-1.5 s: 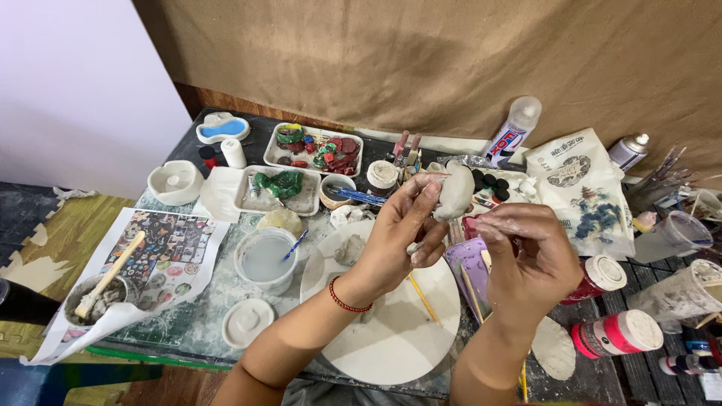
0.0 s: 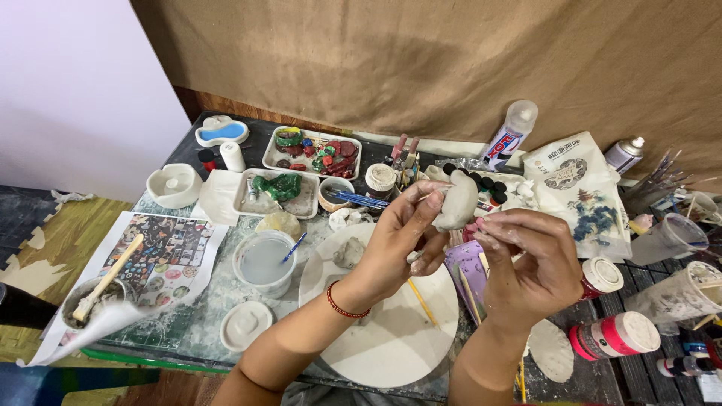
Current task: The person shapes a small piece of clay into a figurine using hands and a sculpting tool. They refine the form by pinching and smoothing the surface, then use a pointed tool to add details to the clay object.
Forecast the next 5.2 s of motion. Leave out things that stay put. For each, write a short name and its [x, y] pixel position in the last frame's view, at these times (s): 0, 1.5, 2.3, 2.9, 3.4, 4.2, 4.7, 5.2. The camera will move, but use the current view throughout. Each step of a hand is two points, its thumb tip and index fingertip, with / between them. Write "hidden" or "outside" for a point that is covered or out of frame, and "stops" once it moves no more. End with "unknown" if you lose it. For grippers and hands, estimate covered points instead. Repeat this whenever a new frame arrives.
grey clay figurine: [457, 201] [463, 206] [475, 225] [458, 235] [466, 245] [468, 252] [467, 254] [459, 246]
left hand: [431, 198]/[451, 197] [437, 204]/[454, 198] [453, 233]/[455, 211] [449, 251]/[459, 224] [451, 261]/[464, 240] [455, 268]/[467, 248] [453, 266]/[459, 260] [457, 260]/[472, 236]
right hand: [478, 230]/[501, 228] [470, 236]/[500, 223] [462, 244]/[503, 212] [483, 270]/[473, 220] [494, 265]/[487, 242] [504, 272]/[492, 246] [506, 271]/[509, 207] [554, 252]/[548, 214]

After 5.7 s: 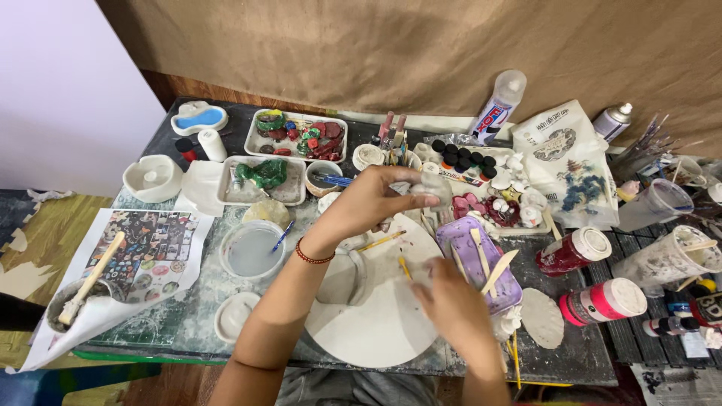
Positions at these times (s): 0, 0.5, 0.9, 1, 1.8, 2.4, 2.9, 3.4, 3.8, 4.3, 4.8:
grey clay figurine: [433, 193] [417, 176] [424, 209] [424, 214] [433, 227] [248, 135] [270, 141] [371, 201] [393, 226] [396, 229] [398, 231]
yellow plastic sculpting tool: [407, 271] [496, 255] [576, 241] [571, 242] [542, 276] [333, 233] [275, 238] [474, 248] [493, 278] [485, 274] [495, 273]
left hand: [430, 203]/[429, 191] [412, 193]/[429, 172] [417, 228]/[437, 198] [413, 234]/[432, 203] [418, 243]/[439, 216] [255, 154]/[242, 121] [278, 157]/[265, 134] [362, 220]/[379, 175] [386, 248]/[407, 213] stops
right hand: [416, 283]/[429, 270] [486, 217]/[495, 189] [574, 233]/[554, 225] [581, 237]/[544, 238] [529, 256]/[547, 256] [336, 234]/[336, 228] [279, 240]/[281, 234] [496, 242]/[510, 231] [505, 265]/[526, 248] [495, 265]/[515, 252] [506, 262]/[518, 249]

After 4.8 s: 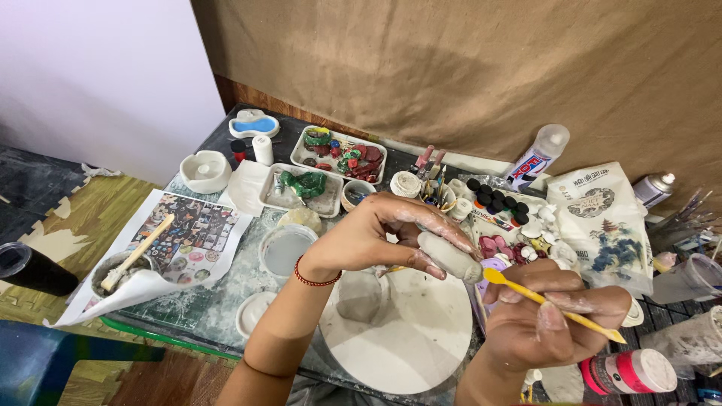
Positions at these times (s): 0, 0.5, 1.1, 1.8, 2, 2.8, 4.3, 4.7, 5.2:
grey clay figurine: [450, 256] [448, 249] [453, 247] [456, 249] [459, 249] [475, 226] [476, 224] [473, 221] [472, 216]
yellow plastic sculpting tool: [554, 307] [538, 299] [538, 313] [534, 333] [527, 328] [503, 289] [487, 262] [472, 285] [473, 280]
left hand: [437, 274]/[462, 246] [439, 270]/[465, 241] [442, 264]/[465, 233] [445, 264]/[468, 234] [445, 264]/[468, 233] [469, 240]/[475, 211] [463, 233]/[473, 212] [463, 225]/[471, 207] [465, 222]/[467, 207]
right hand: [554, 302]/[565, 292] [540, 298]/[558, 291] [541, 308]/[564, 307] [534, 336]/[555, 331] [522, 325]/[550, 326] [494, 292]/[524, 300] [473, 272]/[484, 277] [463, 281]/[487, 296] [465, 277]/[488, 290]

